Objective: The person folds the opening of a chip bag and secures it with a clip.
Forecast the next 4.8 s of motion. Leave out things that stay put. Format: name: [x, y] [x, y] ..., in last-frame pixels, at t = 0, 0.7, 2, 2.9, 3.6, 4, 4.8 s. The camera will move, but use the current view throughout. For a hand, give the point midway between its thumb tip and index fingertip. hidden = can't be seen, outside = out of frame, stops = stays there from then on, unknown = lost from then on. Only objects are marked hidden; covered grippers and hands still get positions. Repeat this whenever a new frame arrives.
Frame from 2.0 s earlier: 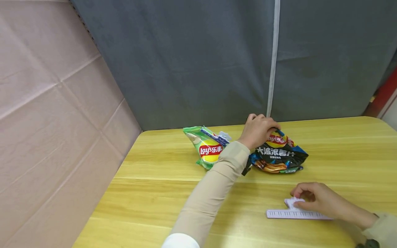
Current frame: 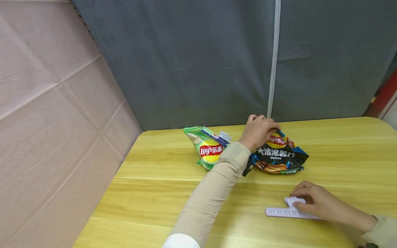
long lavender bag clip: [298, 212] [297, 213] [295, 199] [296, 187] [302, 176] [306, 169] [319, 160]
right hand: [293, 203] [294, 203] [295, 187] [305, 180] [314, 173] [319, 170] [332, 164]

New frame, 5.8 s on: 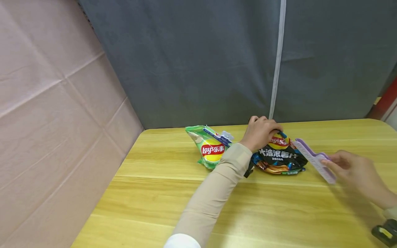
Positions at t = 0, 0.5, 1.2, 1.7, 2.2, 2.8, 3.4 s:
long lavender bag clip: [317, 161] [313, 160] [306, 156] [303, 153] [301, 152] stops
right hand: [326, 163] [323, 162] [316, 158] [313, 155] stops

